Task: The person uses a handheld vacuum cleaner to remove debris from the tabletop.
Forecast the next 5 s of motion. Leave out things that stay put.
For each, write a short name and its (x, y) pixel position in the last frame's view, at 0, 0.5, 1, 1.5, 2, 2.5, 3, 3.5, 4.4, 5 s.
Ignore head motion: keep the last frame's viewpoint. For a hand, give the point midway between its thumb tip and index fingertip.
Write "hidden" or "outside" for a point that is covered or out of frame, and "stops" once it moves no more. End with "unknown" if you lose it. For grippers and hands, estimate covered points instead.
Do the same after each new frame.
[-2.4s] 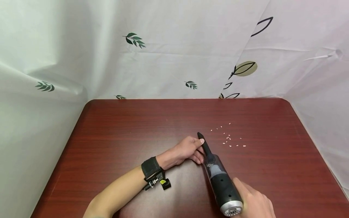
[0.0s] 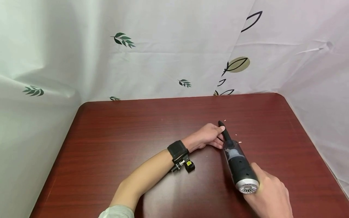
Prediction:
black handheld vacuum cleaner: (238, 162) (240, 162) (247, 172) (264, 196) (261, 205) (252, 194) (239, 179) (238, 176) (255, 185) (257, 182)
left hand: (228, 133) (232, 133) (231, 139) (235, 160) (229, 173) (222, 166) (213, 154) (215, 149) (231, 153) (235, 150)
right hand: (249, 183) (252, 182) (258, 194) unknown

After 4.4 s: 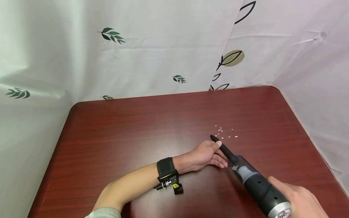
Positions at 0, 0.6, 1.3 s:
black handheld vacuum cleaner: (252, 180) (254, 176) (255, 170)
left hand: (227, 149) (231, 146) (233, 143)

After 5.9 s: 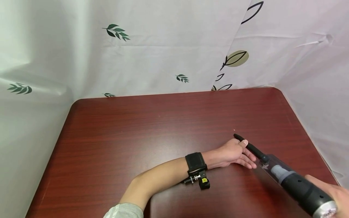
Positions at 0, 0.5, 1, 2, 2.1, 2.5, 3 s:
black handheld vacuum cleaner: (287, 179) (285, 172) (276, 168) (240, 147) (238, 146) (233, 131) (221, 111)
left hand: (255, 151) (253, 146) (245, 140) (209, 127) (204, 126) (190, 118) (177, 109)

